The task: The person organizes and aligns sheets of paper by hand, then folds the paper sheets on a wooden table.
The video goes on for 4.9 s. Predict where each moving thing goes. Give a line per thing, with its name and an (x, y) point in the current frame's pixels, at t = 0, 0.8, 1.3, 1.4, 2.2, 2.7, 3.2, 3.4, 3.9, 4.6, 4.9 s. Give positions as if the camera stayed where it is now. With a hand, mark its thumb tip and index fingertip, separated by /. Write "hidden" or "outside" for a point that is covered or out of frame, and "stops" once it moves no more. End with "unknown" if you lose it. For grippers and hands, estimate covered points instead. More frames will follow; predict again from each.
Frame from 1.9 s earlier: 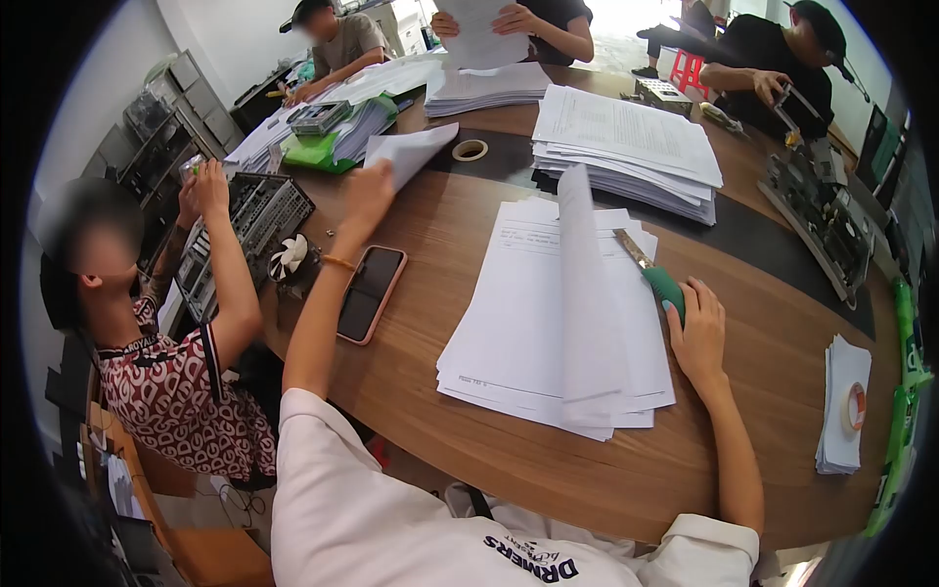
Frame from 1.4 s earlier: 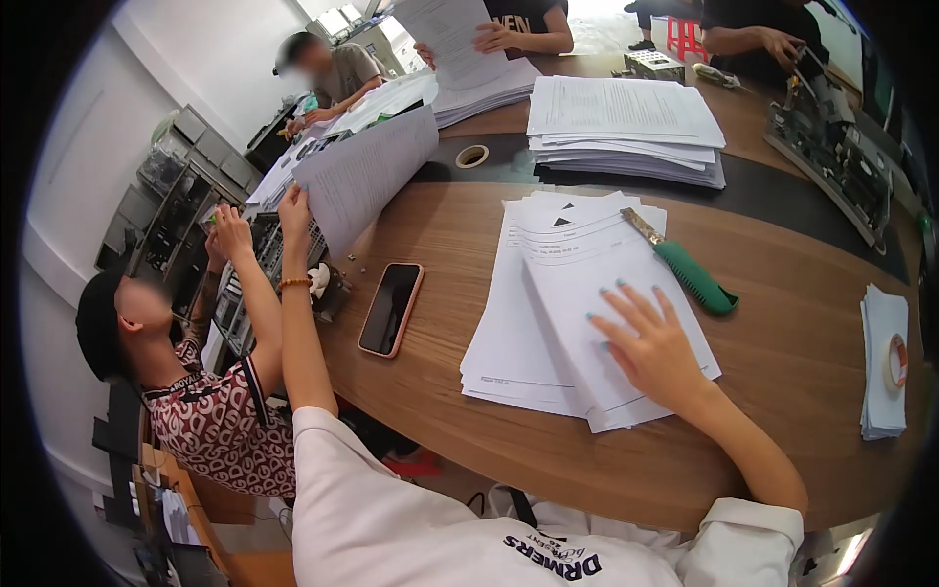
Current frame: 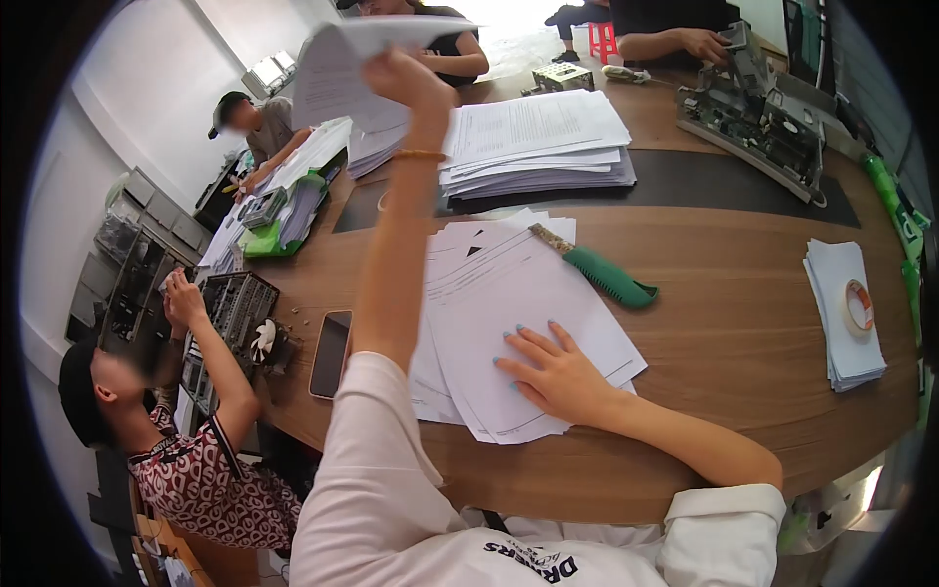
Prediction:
white sheet with dense printed text: (359, 62) (521, 120) (512, 91) (506, 90) (515, 128) (539, 120) (529, 131) stops
green utility knife: (596, 269) (596, 269) (596, 269) (596, 269) (596, 269) (596, 269) (596, 269) (596, 269) (580, 256) (651, 256) (651, 256)
white printed form sheet: (521, 335) (507, 317) (503, 319) (500, 317) (510, 323) (540, 310) (532, 321) (528, 328) (508, 292) (499, 289) (504, 284)
left hand: (396, 44)/(382, 45) (532, 137)/(519, 139) (536, 81)/(521, 75) (532, 80)/(516, 74) (565, 142)/(559, 148) (559, 144)/(552, 116) (505, 162)/(494, 138) (478, 262)/(472, 235) (451, 332)/(445, 285) (440, 376)/(458, 318) (439, 365)/(459, 330)
right hand: (520, 384)/(505, 363) (524, 386)/(511, 359) (522, 385)/(514, 366) (521, 384)/(516, 368) (515, 389)/(498, 359) (519, 383)/(502, 360) (518, 384)/(500, 360) (519, 383)/(495, 361) (544, 326)/(536, 290) (580, 341)/(565, 316) (583, 331)/(574, 321)

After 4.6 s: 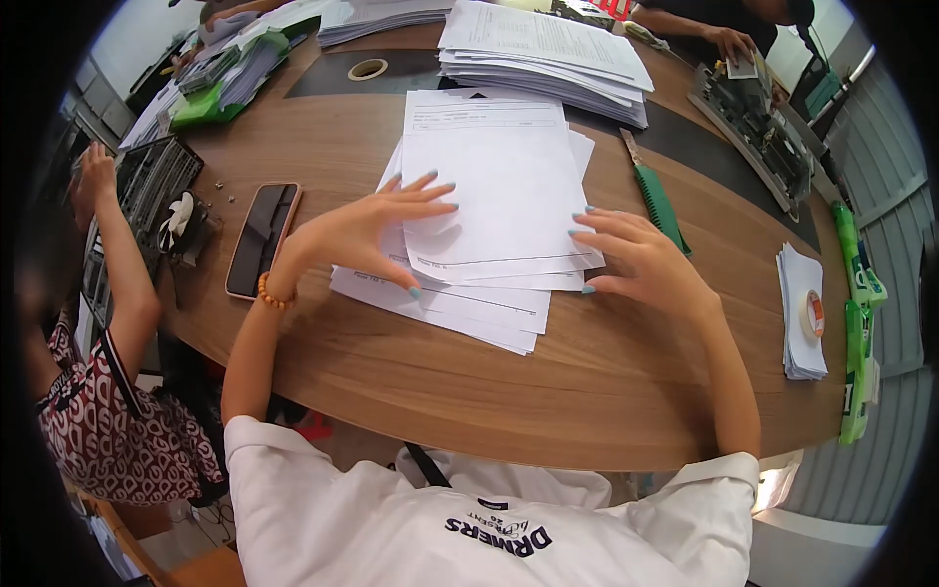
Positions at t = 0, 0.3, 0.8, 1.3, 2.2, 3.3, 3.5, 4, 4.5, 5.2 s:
white printed form sheet: (491, 188) (496, 184) (543, 362) (652, 383) (393, 327) (470, 324) (468, 322) (476, 325) (487, 341) (488, 362)
left hand: (415, 278)/(452, 207) (413, 265)/(444, 223) (402, 345)/(407, 353) (517, 434)/(523, 427) (367, 412)/(363, 357) (440, 370)/(432, 338) (431, 360)/(432, 347) (414, 353)/(431, 345) (393, 339)/(413, 331) (367, 280)/(396, 295)
right hand: (600, 263)/(590, 230) (601, 253)/(596, 239) (669, 336)/(670, 329) (667, 388)/(673, 372) (523, 383)/(536, 382) (550, 360)/(557, 348) (547, 363)/(555, 352) (550, 359)/(557, 356) (562, 364)/(569, 363) (568, 383)/(582, 383)

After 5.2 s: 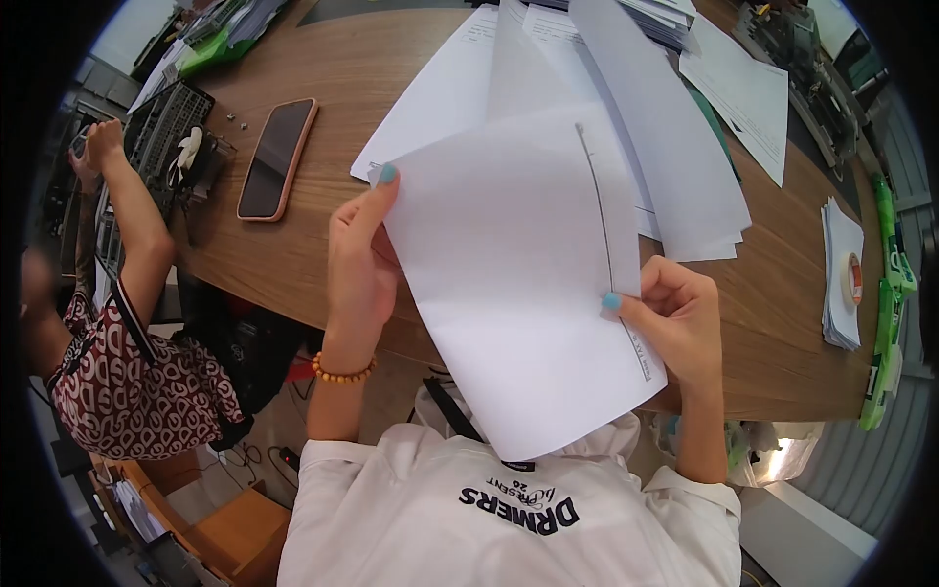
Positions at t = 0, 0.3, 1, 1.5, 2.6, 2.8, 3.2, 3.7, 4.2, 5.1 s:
white printed form sheet: (521, 271) (522, 272) (587, 213) (582, 206) (419, 182) (408, 125) (384, 130) (367, 136) stops
white printed form sheet: (739, 95) (739, 95) (739, 95) (739, 95) (739, 95) (739, 95) (739, 95) (739, 95) (739, 95) (629, 193)
left hand: (382, 174)/(417, 192) (365, 158)/(423, 169) (493, 282)/(508, 275) (507, 336)/(520, 316) (288, 163)/(256, 147) (284, 176)/(233, 148) (297, 182)/(236, 149) (262, 162)/(232, 133) (606, 304)/(633, 229) (500, 254)/(541, 160)
right hand: (611, 301)/(626, 303) (615, 301)/(628, 303) (676, 271)/(692, 287) (679, 257)/(695, 276) (468, 156)/(480, 150) (452, 105)/(464, 105) (424, 111)/(437, 111) (522, 75)/(534, 67) (748, 166)/(750, 145) (616, 404)/(614, 378)

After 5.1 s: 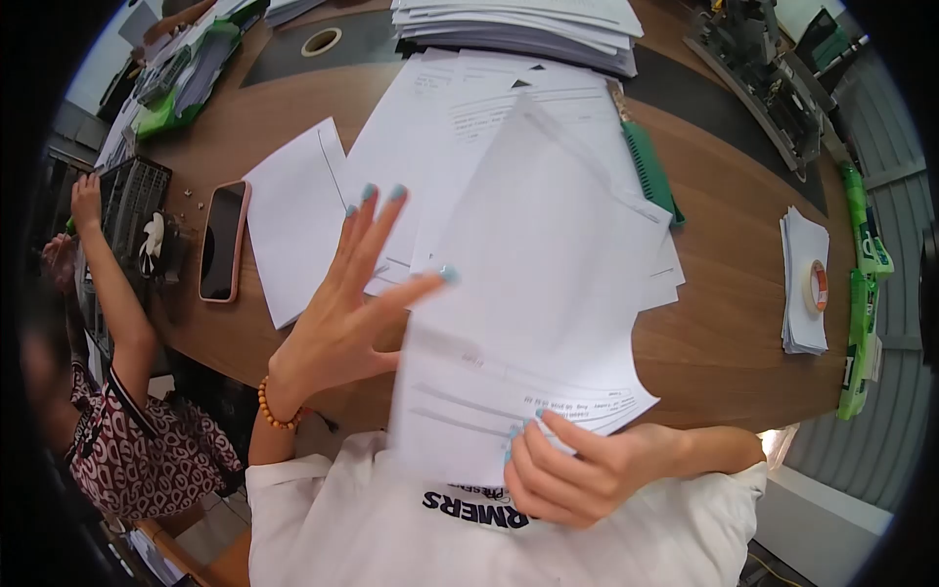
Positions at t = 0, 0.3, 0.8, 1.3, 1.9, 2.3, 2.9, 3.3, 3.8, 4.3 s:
white printed form sheet: (536, 293) (485, 293) (495, 262) (488, 257) (486, 255) (485, 253) (487, 252) (497, 235) (387, 90) (491, 231)
left hand: (427, 349)/(445, 277) (401, 360)/(414, 344) (402, 293)/(395, 289) (402, 288)/(381, 300) (404, 293)/(378, 306) (403, 294)/(377, 307) (448, 315)/(504, 287) (458, 333)/(475, 271) (250, 230)/(277, 187) (407, 368)/(405, 339)
right hand: (538, 470)/(533, 453) (593, 429)/(614, 398) (588, 266)/(614, 221) (581, 226)/(598, 212) (576, 223)/(592, 219) (576, 220)/(592, 224) (579, 219)/(604, 227) (589, 259)/(606, 190) outside (705, 396)/(673, 207)

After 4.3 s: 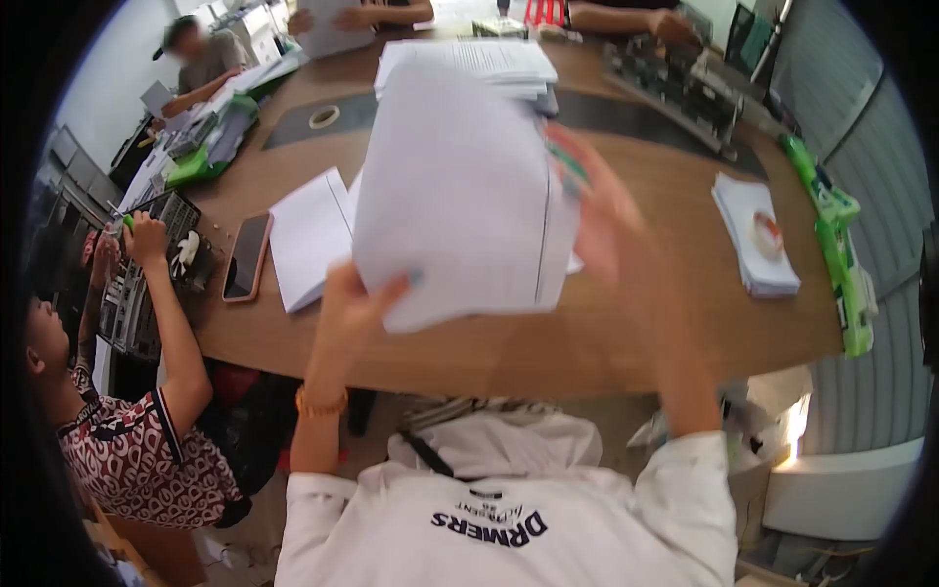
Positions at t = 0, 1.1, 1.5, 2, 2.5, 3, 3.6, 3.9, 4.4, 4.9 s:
green utility knife: (565, 158) (565, 158) (565, 158) (565, 158) (565, 158) (565, 158) (565, 158) (565, 158) (571, 153) (593, 145)
white printed form sheet: (477, 148) (477, 148) (477, 148) (477, 148) (477, 148) (477, 148) (477, 148) (477, 148) (501, 183) (457, 159)
left hand: (406, 285)/(404, 270) (331, 417)/(352, 393) (347, 401)/(365, 384) (369, 396)/(381, 380) (383, 397)/(387, 381) (394, 409)/(386, 388) (382, 450)/(391, 418) (431, 340)/(444, 306) (485, 273)/(481, 261) (382, 178)/(384, 189)
right hand: (573, 190)/(546, 139) (382, 433)/(377, 424) (389, 421)/(385, 412) (393, 417)/(389, 408) (394, 413)/(391, 403) (393, 404)/(391, 395) (516, 440)/(496, 451) (589, 238)/(581, 235) (590, 175)/(596, 148) (609, 168)/(613, 148)

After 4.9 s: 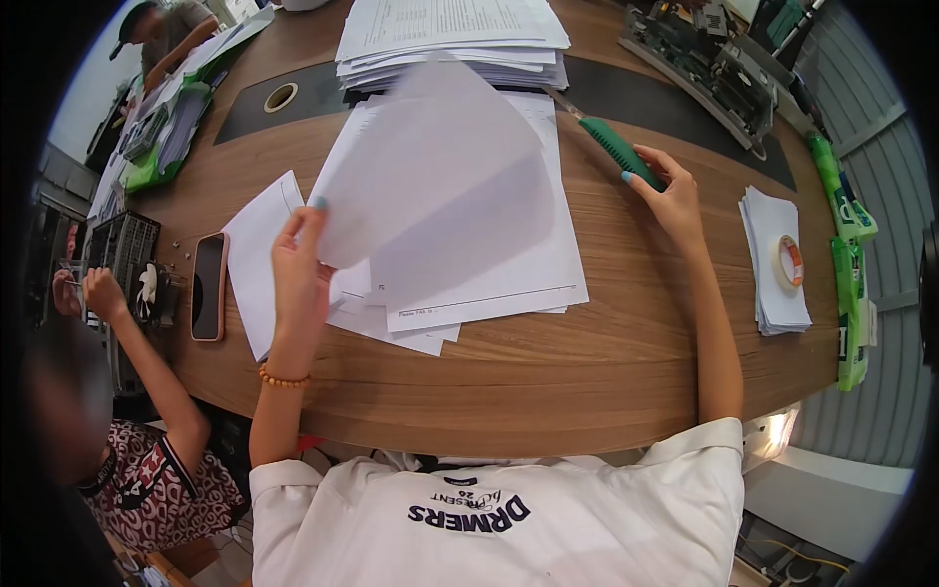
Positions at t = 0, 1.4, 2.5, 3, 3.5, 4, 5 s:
green utility knife: (610, 144) (584, 155) stops
white printed form sheet: (433, 169) (428, 227) (428, 245) (431, 249) (427, 229) (375, 259) (253, 160)
left hand: (334, 214)/(339, 225) (444, 286)/(446, 229) (446, 296)/(444, 239) (435, 297)/(469, 262) (451, 315)/(439, 242) (454, 305)/(458, 276) (205, 280)/(170, 261)
right hand: (628, 177)/(636, 149) (507, 191)/(519, 186) (505, 191)/(513, 170) (508, 195)/(507, 170) (467, 276)/(466, 208) (500, 301)/(476, 278) (320, 175)/(290, 165)

